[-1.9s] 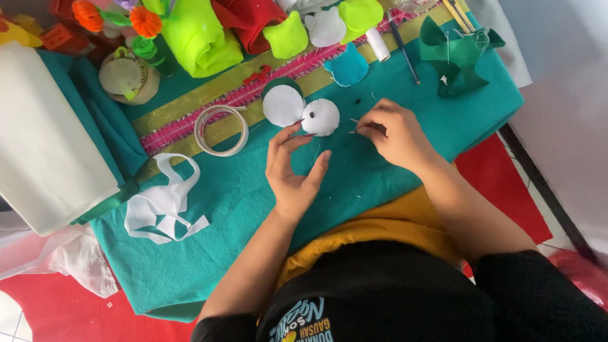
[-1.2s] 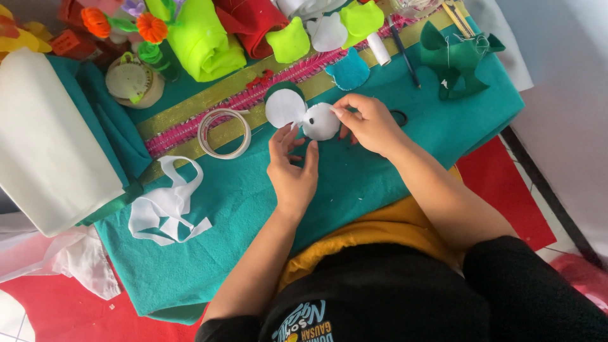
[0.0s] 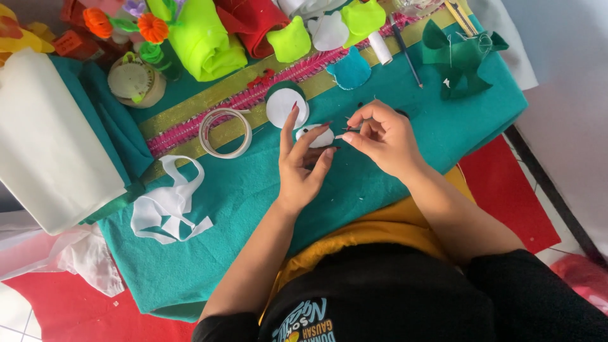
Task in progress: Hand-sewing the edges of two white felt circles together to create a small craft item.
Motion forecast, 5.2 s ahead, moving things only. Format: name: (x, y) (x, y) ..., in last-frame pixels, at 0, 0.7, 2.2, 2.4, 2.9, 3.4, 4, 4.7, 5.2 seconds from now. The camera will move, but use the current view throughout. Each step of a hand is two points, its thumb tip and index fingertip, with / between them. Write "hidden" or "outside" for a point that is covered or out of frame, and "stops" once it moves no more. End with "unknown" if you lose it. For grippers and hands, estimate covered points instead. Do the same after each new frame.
black-handled scissors: (372, 130) (370, 128) (330, 172) (331, 173) (331, 176) (391, 117) (384, 117) stops
small strip of white tape: (338, 137) (323, 143) (318, 148) (319, 148) (321, 149) hidden hidden hidden hidden
left hand: (329, 149)/(328, 128) (314, 146)/(315, 145) (316, 149)/(314, 155) (317, 150)/(315, 155) (315, 149)/(318, 155) (305, 146)/(311, 152) stops
right hand: (349, 132)/(351, 123) (385, 140)/(395, 120) (324, 190)/(331, 185) (325, 188)/(330, 189) (325, 191)/(338, 182) (399, 142)/(411, 105) (376, 121)/(374, 111) outside (416, 7)/(414, 8)

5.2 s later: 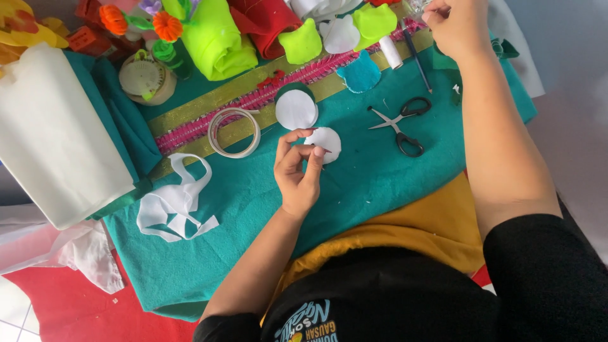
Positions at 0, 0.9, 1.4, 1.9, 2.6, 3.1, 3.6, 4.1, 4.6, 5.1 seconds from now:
left hand: (319, 149)/(324, 156) (320, 153)/(316, 185) (320, 151)/(324, 194) (351, 199)/(351, 216) (363, 212)/(378, 202) (363, 211)/(378, 196) (364, 210)/(380, 194) (363, 209)/(379, 194) stops
right hand: (428, 12)/(425, 13) (326, 155)/(323, 151) (329, 151)/(325, 158) (338, 130)/(337, 134) (330, 133)/(335, 135) (329, 134)/(336, 134) (333, 137)/(336, 134) (331, 134)/(333, 132) (335, 133)/(331, 131) (330, 142)/(327, 125)

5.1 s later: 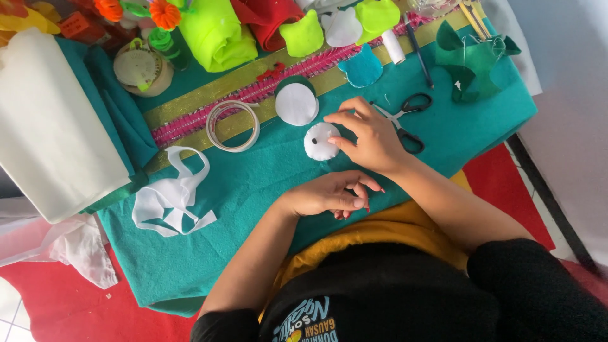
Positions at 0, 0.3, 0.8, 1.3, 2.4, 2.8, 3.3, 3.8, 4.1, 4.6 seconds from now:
stuffed white felt circle with stitched edge: (322, 142) (322, 141) (321, 141) (343, 124) (328, 113) (332, 119) (332, 120) (329, 119) (328, 121) (340, 127)
left hand: (364, 202)/(379, 188) (364, 189)/(371, 175) (366, 193)/(367, 170) (345, 145)/(340, 110) (344, 131)/(336, 138) (345, 142)/(339, 143) (344, 140)/(339, 139) (344, 135)/(339, 133) (340, 133)/(337, 132) (346, 131)/(332, 143)
right hand: (331, 138)/(328, 121) (333, 134)/(331, 132) (334, 140)/(336, 129) (367, 119)/(375, 116) (350, 107)/(347, 108) (353, 113)/(351, 116) (351, 116)/(355, 113) (353, 115)/(357, 116) (343, 124)/(352, 120) (356, 124)/(364, 128)

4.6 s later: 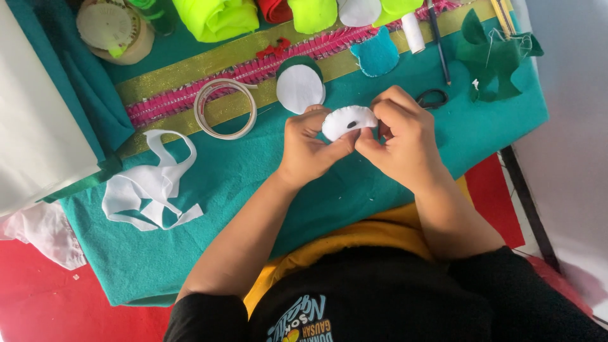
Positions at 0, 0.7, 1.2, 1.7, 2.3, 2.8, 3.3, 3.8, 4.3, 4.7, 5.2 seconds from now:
stuffed white felt circle with stitched edge: (350, 123) (350, 112) (370, 162) (375, 187) (373, 184) (368, 191) (375, 191) (378, 180) (381, 186) (385, 188) (381, 182)
left hand: (357, 129)/(339, 141) (356, 134)/(350, 140) (375, 199)/(369, 193) (385, 223)/(380, 217) (380, 209)/(371, 202) (383, 209)/(379, 221) (392, 204)/(369, 222) (383, 205)/(374, 206) (377, 202)/(366, 224) (386, 210)/(366, 217) (379, 202)/(356, 219)
right hand: (368, 122)/(377, 128) (377, 110)/(375, 112) (395, 170)/(407, 163) (420, 191)/(417, 182) (416, 185)/(413, 182) (405, 198)/(406, 190) (404, 206)/(408, 187) (400, 178)/(404, 173) (423, 186)/(415, 183) (410, 188)/(412, 187) (416, 180)/(412, 184)

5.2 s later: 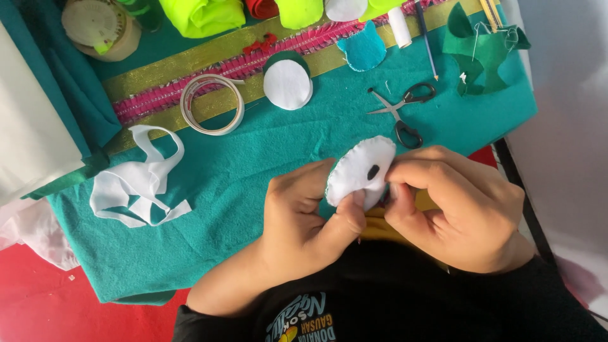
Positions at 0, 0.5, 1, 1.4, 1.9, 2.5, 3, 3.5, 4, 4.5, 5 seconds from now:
stuffed white felt circle with stitched edge: (361, 174) (361, 176) (364, 176) (367, 177) (364, 176) (362, 172) (363, 171) (360, 171) (356, 171) (363, 160) (362, 158)
small strip of white tape: hidden hidden hidden hidden hidden hidden hidden (395, 182) (434, 118) (433, 130) (431, 147)
left hand: (359, 193)/(338, 211) (355, 196)/(338, 211) (359, 196)/(340, 208) (360, 198)/(337, 211) (360, 194)/(349, 212) (356, 189)/(342, 211) (359, 189)/(340, 210) (352, 186)/(340, 211) (350, 191)/(350, 214) (360, 188)/(376, 165) (358, 186)/(370, 175)
right hand: (396, 171)/(393, 176) (392, 187)/(392, 181) (388, 180)/(396, 185) (403, 173)/(399, 182) (396, 192)/(398, 185) (402, 183)/(397, 179) (400, 179)/(400, 178) (411, 178)/(402, 178) (449, 115)/(445, 125) (454, 147)/(442, 142) (397, 189)/(389, 195)

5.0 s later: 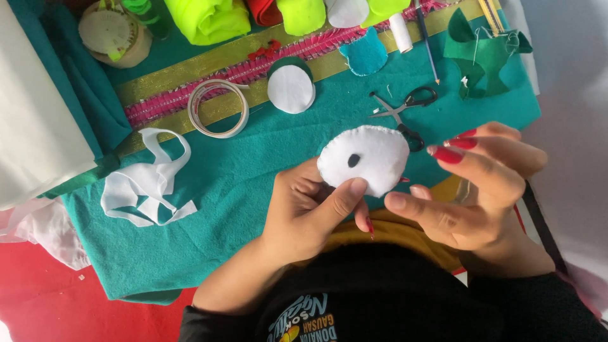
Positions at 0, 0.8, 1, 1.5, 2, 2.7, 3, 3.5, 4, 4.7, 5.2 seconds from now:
stuffed white felt circle with stitched edge: (364, 160) (292, 114) (316, 128) (322, 122) (332, 126) (335, 129) (333, 127) (333, 126) (332, 124) (333, 125) (342, 125)
left hand: (360, 187)/(372, 177) (299, 139)/(304, 115) (324, 154)/(330, 123) (328, 138)/(337, 118) (341, 144)/(341, 120) (343, 147)/(346, 125) (342, 144)/(344, 122) (341, 144)/(343, 120) (339, 143)/(341, 123) (341, 144)/(346, 124) (351, 147)/(357, 127)
right hand: (398, 190)/(391, 196) (386, 86)/(386, 83) (376, 89)/(381, 87) (374, 87)/(375, 89) (360, 113)/(368, 113) (361, 110)/(359, 104) (356, 111)/(364, 107) (355, 112)/(358, 112) (359, 123)/(359, 119) (356, 124)/(366, 101) (355, 131)/(364, 103)

